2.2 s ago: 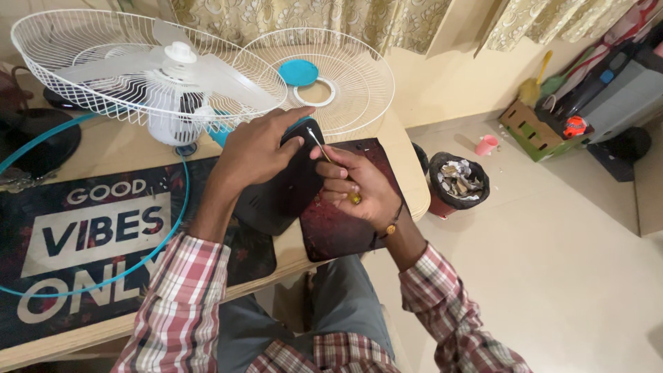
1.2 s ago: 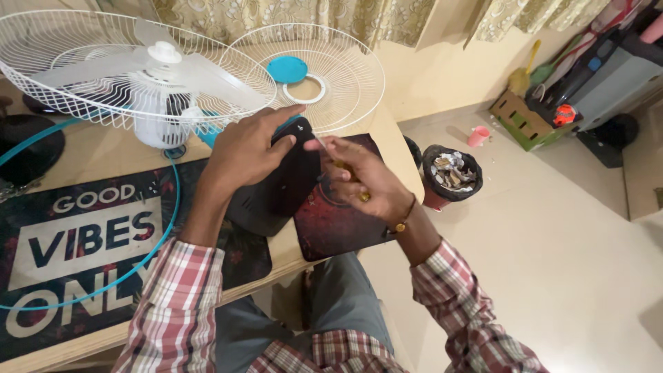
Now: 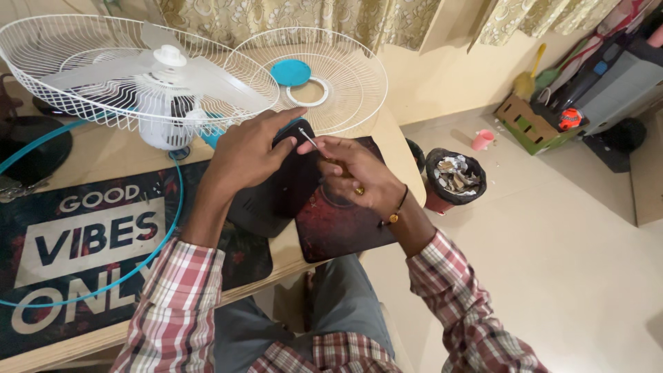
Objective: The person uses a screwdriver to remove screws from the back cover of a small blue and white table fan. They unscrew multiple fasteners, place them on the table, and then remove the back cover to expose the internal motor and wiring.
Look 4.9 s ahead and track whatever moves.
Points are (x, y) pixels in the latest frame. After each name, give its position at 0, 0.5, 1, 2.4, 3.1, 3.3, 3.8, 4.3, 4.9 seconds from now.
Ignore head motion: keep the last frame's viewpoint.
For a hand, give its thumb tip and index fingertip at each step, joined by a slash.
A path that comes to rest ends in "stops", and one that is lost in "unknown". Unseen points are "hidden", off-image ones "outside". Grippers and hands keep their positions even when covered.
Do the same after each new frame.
yellow-handled screwdriver: (329, 160) (321, 144) (333, 161) (310, 137) (329, 148) (324, 132) (315, 139) (299, 137) (407, 147)
right hand: (322, 142)/(306, 153) (323, 149)/(316, 143) (325, 146)/(300, 145) (329, 155)/(318, 122) (315, 118)/(308, 141) (302, 119)/(303, 141) (302, 135)/(309, 126) (301, 140)/(310, 132) (386, 146)/(393, 148)

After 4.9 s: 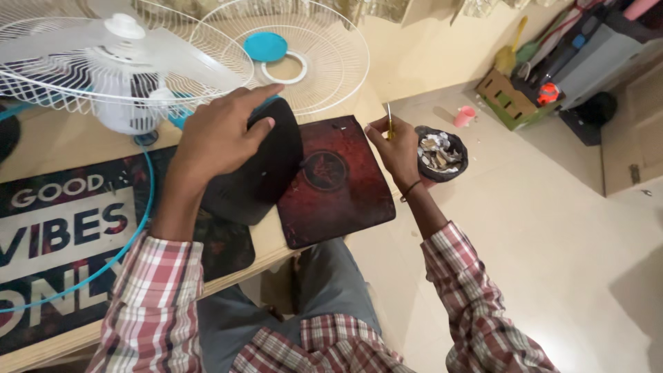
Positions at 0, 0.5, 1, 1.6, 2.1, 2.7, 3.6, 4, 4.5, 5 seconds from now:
yellow-handled screwdriver: (391, 127) (355, 125) (366, 128) (348, 152) (335, 190) (336, 196) (332, 184) (333, 186) (338, 168) (327, 180)
black fan base cover: (259, 168) (262, 167) (261, 169) (256, 170) (265, 172) (249, 148) (249, 142) (249, 138) (229, 146) (238, 148)
blue and white table fan: (147, 95) (156, 98) (154, 97) (147, 99) (153, 106) (166, 103) (167, 100) (164, 97) stops
left hand: (272, 124)/(277, 85) (274, 122)/(279, 83) (274, 124)/(279, 85) (274, 128)/(275, 84) (275, 143)/(264, 83) (335, 150)/(344, 130) (321, 142)/(325, 130) (304, 158)/(303, 149) (299, 144)/(295, 133) (303, 145)/(298, 134)
right hand: (369, 127)/(375, 128) (349, 130)/(354, 128) (355, 132)/(360, 126) (341, 156)/(344, 132) (332, 193)/(331, 175) (333, 190)/(325, 181) (333, 187)/(325, 174) (334, 190)/(326, 178) (339, 170)/(328, 156) (331, 177)/(319, 169)

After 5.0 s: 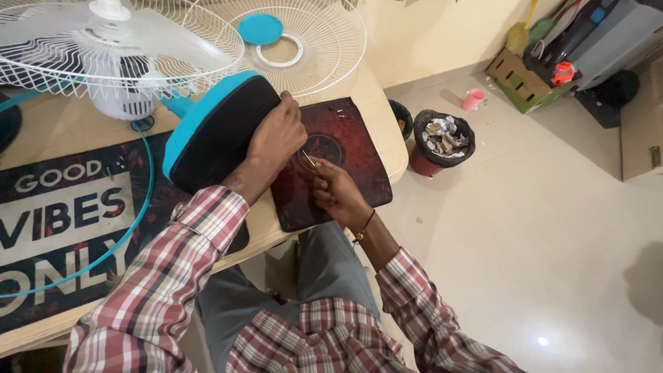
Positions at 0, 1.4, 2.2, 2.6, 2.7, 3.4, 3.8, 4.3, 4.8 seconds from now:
left hand: (291, 133)/(286, 121) (290, 137)/(280, 133) (291, 139)/(281, 135) (292, 141)/(284, 134) (291, 142)/(283, 135) (287, 147)/(281, 134) (288, 146)/(279, 138) (289, 143)/(278, 138) (288, 139)/(282, 132)
right hand: (320, 165)/(308, 157) (309, 160)/(302, 160) (324, 170)/(314, 153) (317, 165)/(306, 162) (314, 163)/(302, 160) (314, 161)/(300, 159) (315, 152)/(304, 157) (310, 172)/(301, 150) (316, 167)/(312, 154)

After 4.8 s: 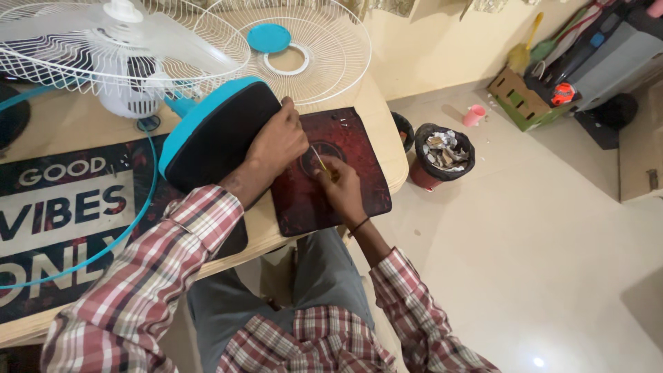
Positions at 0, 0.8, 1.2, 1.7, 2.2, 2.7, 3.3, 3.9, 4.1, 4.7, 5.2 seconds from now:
yellow-handled screwdriver: (327, 170) (316, 180) (315, 179) (314, 180) (315, 178) (307, 164) (319, 175) (317, 182) (316, 182) (308, 164) (310, 164)
black fan base cover: (222, 138) (244, 155) stops
left hand: (292, 141)/(286, 134) (263, 118)/(243, 78) (261, 117)/(236, 87) stops
right hand: (317, 170)/(314, 156) (312, 169)/(297, 167) (315, 170)/(298, 165) (312, 169)/(296, 165) (310, 167)/(296, 167) (307, 174)/(301, 163) (311, 175)/(309, 159) (313, 167)/(298, 168) (310, 167)/(296, 170) (308, 170)/(305, 166) (316, 171)/(305, 152)

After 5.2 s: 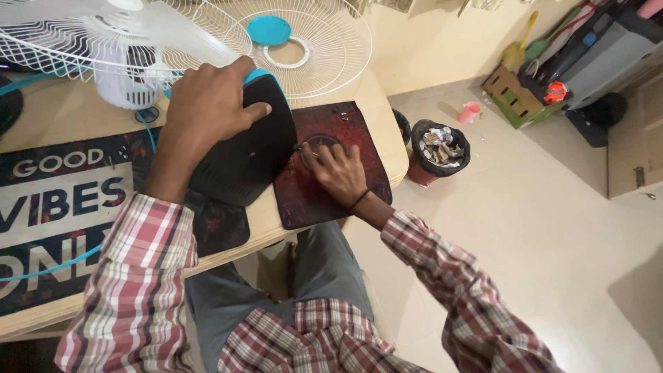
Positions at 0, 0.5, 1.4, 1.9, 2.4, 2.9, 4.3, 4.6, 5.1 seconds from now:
yellow-handled screwdriver: (313, 155) (326, 165) (330, 152) (348, 150) (355, 151) (337, 150) (365, 144) stops
black fan base cover: (247, 148) (251, 147) (249, 147) (256, 131) (251, 130) stops
small black rubber foot: (295, 147) (295, 147) hidden hidden hidden hidden hidden (325, 166) (334, 120)
left hand: (267, 111)/(243, 80) (268, 110)/(245, 79) (270, 108)/(245, 74) (290, 116)/(282, 90) (294, 126)/(291, 111) (303, 152)/(320, 143) (309, 165)/(317, 146) (315, 166)/(319, 150) (309, 168)/(308, 152)
right hand: (319, 163)/(308, 143) (320, 151)/(314, 152) (308, 150)/(310, 150) (334, 143)/(328, 144) (340, 142)/(336, 143) (325, 155)/(329, 145) (329, 176)/(326, 156) (330, 171)/(329, 158) (333, 119)/(333, 110)

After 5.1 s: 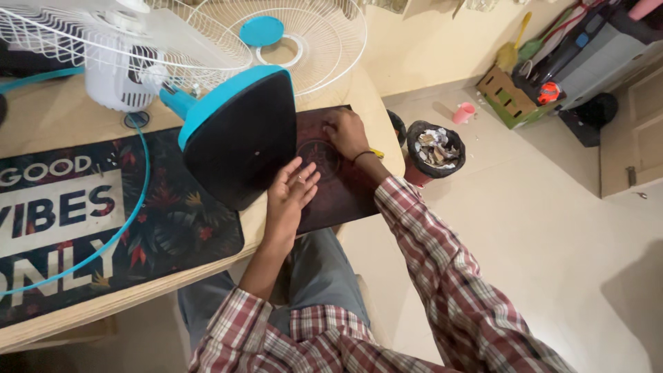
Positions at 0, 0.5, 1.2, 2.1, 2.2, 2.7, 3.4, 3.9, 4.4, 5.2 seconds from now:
black fan base cover: (242, 142) (242, 142) (242, 142) (242, 142) (242, 142) (235, 152) (279, 165) outside outside outside
blue and white table fan: (146, 77) (146, 77) (146, 77) (146, 77) (146, 77) (131, 85) stops
small silver screw: (301, 180) (319, 170) (338, 139) (339, 126) hidden hidden hidden hidden hidden hidden
left hand: (302, 177)/(301, 161) (319, 171)/(306, 138) (315, 170)/(294, 137) (302, 192)/(300, 167) (299, 191)/(300, 172) (225, 195)/(166, 179) (238, 206)/(215, 185) outside outside (74, 198)/(46, 170)
right hand: (326, 126)/(326, 117) (341, 175)/(333, 158) (343, 143)/(343, 136) (353, 128)/(352, 125) (339, 138)/(338, 131) (270, 153)/(283, 110) (316, 164)/(333, 143) (213, 227)/(203, 203) (202, 242)/(192, 229) (231, 249)/(222, 240)

